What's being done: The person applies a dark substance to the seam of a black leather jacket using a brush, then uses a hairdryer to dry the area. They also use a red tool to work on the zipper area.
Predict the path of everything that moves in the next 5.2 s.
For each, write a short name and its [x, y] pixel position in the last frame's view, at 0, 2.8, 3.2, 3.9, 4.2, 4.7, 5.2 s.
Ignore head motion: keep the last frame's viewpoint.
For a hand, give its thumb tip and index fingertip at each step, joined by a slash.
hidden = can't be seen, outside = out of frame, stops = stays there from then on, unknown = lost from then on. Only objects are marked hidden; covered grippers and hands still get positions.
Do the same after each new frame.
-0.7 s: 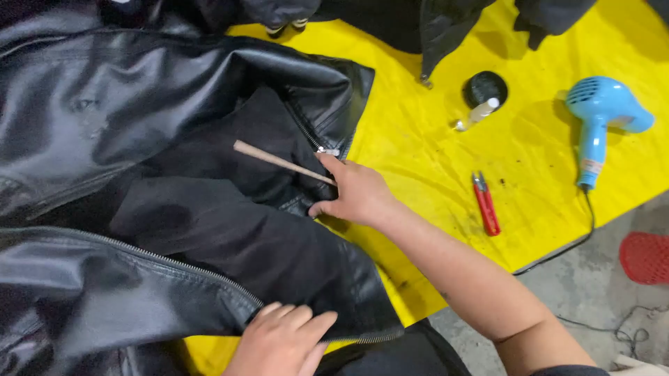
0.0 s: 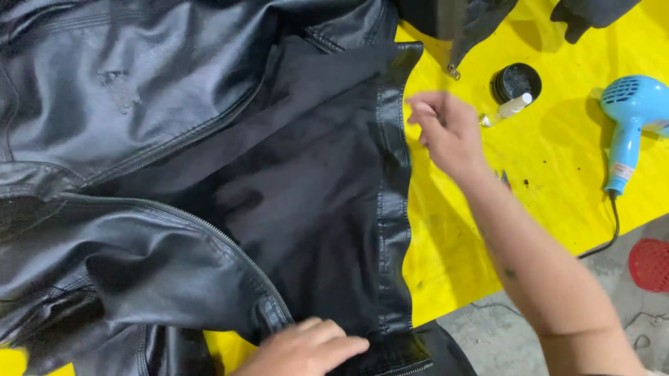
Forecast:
black leather jacket: [178, 183] [204, 177] [202, 189] [219, 187] [197, 169] [235, 145] [218, 174]
long-handled brush with dark tip: [448, 57] [460, 140] stops
left hand: [343, 372]/[367, 342] outside outside outside outside [60, 306]/[9, 285] [138, 230]/[104, 207]
right hand: [412, 100]/[409, 106] [353, 185]/[348, 141] [353, 183]/[354, 144] [267, 295]/[244, 282] [303, 313]/[281, 300] [360, 262]/[353, 238] outside

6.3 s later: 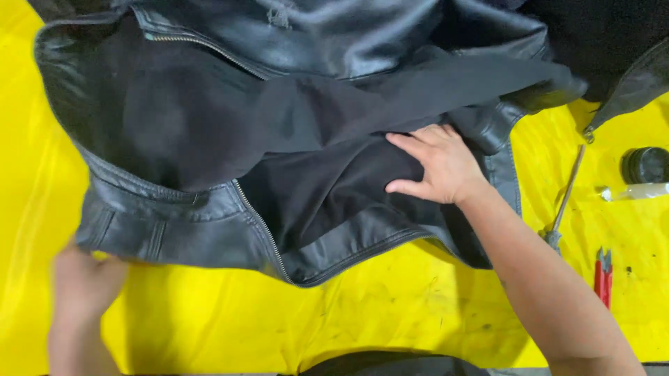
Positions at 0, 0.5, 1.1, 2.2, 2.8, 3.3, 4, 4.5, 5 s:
black leather jacket: [293, 120] [298, 139] [305, 158] [333, 128] stops
long-handled brush with dark tip: [566, 196] [566, 196] [566, 196] outside outside outside outside [561, 269] [585, 261]
left hand: [132, 238]/[108, 206] [288, 295]/[305, 261] [197, 325]/[188, 289] [339, 283]/[334, 261] [345, 285]/[340, 263] [350, 283]/[346, 262] [354, 281]/[348, 249] [400, 276]/[401, 245] [398, 279]/[403, 240]
right hand: [387, 186]/[389, 136] [421, 263]/[439, 215] [455, 274]/[476, 230] outside outside outside outside [472, 257]/[471, 258] [483, 250]/[488, 249]

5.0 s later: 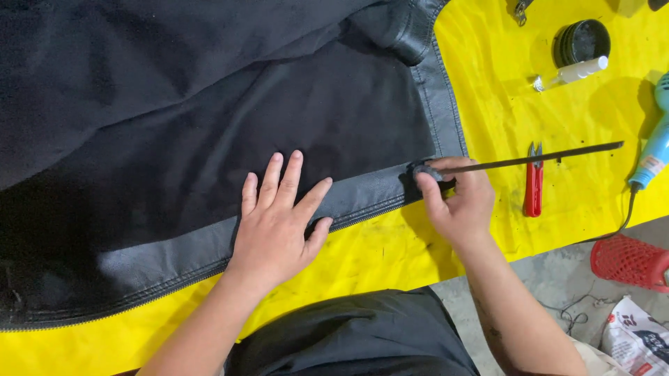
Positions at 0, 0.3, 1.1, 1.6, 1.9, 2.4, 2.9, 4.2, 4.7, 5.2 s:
long-handled brush with dark tip: [520, 161] [419, 195] outside outside outside outside [650, 148] [462, 159] [456, 157] [482, 190]
left hand: [333, 223]/[331, 179] [330, 222]/[330, 180] [337, 222]/[335, 180] [335, 225]/[330, 180] [335, 224]/[329, 180] [337, 224]/[333, 181] [359, 218]/[355, 180] [375, 200]/[374, 155] [369, 199]/[365, 150] [371, 199]/[368, 151]
right hand: [417, 172]/[424, 169] [349, 212]/[359, 200] outside [617, 51]/[621, 32] [605, 38]/[615, 34] [645, 37]/[663, 35] [533, 148]/[533, 152] [385, 183]/[400, 182] [390, 173]/[404, 172] [412, 180]/[414, 179]

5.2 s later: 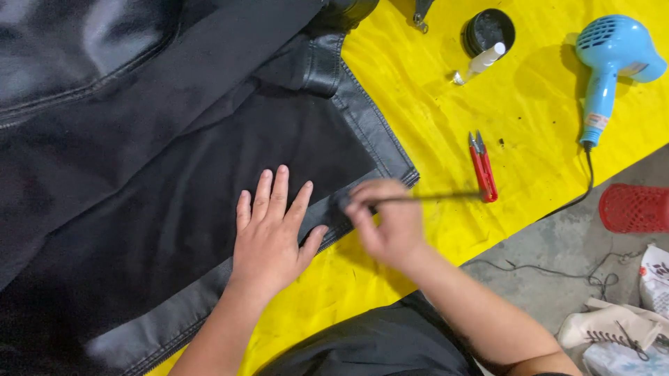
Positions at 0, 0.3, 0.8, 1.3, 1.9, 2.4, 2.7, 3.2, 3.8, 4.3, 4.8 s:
long-handled brush with dark tip: [410, 198] [444, 161] [393, 186] [389, 213] [396, 209] [450, 198] [439, 197] [364, 244] [357, 241] [344, 240] [400, 202]
left hand: [324, 228]/[311, 184] [323, 228]/[316, 187] [323, 228]/[319, 190] [323, 228]/[319, 190] [326, 229]/[326, 196] [328, 229]/[328, 193] [288, 265]/[285, 224] [283, 268]/[279, 227] [281, 267]/[278, 227] [261, 261]/[277, 229] [261, 259]/[276, 228]
right hand: [354, 202]/[357, 201] [375, 183]/[380, 177] [350, 194]/[352, 189] [337, 229]/[344, 220] [348, 227]/[351, 220] [368, 211]/[376, 206] [375, 210]/[380, 205] [319, 255]/[322, 246] [313, 259]/[314, 247] [301, 261]/[305, 253] [343, 227]/[346, 223]

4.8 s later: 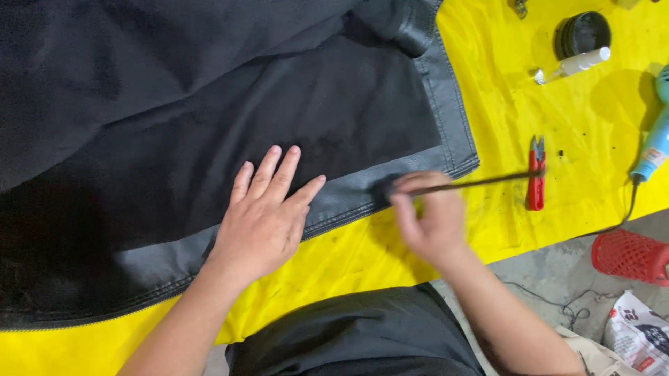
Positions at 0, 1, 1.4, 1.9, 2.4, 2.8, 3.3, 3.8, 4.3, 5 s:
long-handled brush with dark tip: [465, 185] [459, 174] [394, 197] [415, 209] [456, 178] [436, 170] [420, 188] [389, 209] [386, 225] [419, 201]
left hand: [303, 210]/[324, 182] [319, 218]/[323, 178] [318, 217]/[321, 177] [319, 219]/[320, 175] [320, 220]/[322, 177] [323, 219]/[327, 174] [314, 216]/[319, 173] stops
right hand: [396, 197]/[399, 194] [380, 182]/[385, 177] [335, 203]/[340, 191] [344, 201]/[348, 195] [385, 183]/[392, 190] [410, 168]/[418, 162] [360, 193]/[367, 184] [334, 208]/[342, 199] [335, 211]/[342, 206] [354, 212]/[362, 204]

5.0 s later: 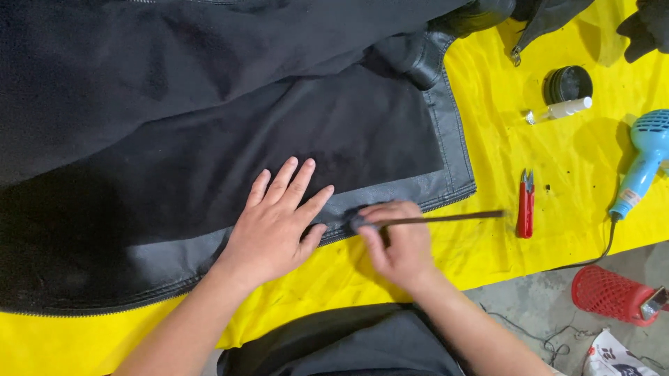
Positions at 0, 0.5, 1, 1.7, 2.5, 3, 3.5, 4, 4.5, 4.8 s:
black leather jacket: [209, 73] [209, 73] [209, 73] [209, 73] [209, 73] [209, 73] [224, 88] [220, 86] [223, 93] [229, 88]
long-handled brush with dark tip: [429, 219] [503, 199] [503, 201] [506, 201] [546, 170] [491, 128] stops
left hand: [322, 227]/[333, 191] [326, 229]/[338, 209] [344, 231]/[356, 218] [345, 231]/[357, 216] [367, 300]/[376, 281] [363, 291]/[370, 270] [356, 286]/[361, 257] [358, 268]/[363, 236] [358, 227]/[369, 228] [358, 223]/[352, 218]
right hand: [362, 228]/[369, 221] [422, 201]/[426, 199] [421, 204]/[427, 199] [422, 203]/[427, 198] [478, 187]/[489, 183] [373, 264]/[374, 236] [400, 255]/[397, 224] [418, 213]/[396, 212] [399, 225]/[393, 240] [481, 213]/[477, 209]

